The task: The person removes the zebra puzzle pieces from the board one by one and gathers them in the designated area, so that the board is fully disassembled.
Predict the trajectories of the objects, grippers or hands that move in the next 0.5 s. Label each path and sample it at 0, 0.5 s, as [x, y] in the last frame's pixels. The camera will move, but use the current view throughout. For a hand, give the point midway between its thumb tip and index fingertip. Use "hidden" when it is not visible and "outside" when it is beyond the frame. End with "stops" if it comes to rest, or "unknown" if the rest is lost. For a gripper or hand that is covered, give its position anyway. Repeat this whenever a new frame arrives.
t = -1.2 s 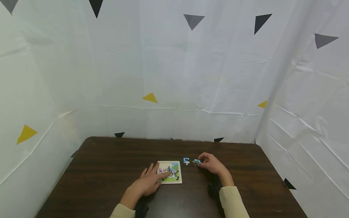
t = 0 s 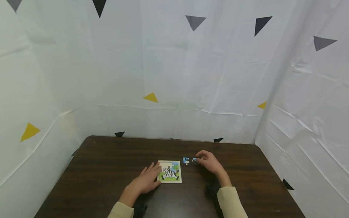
right hand: [196, 156] [176, 165]

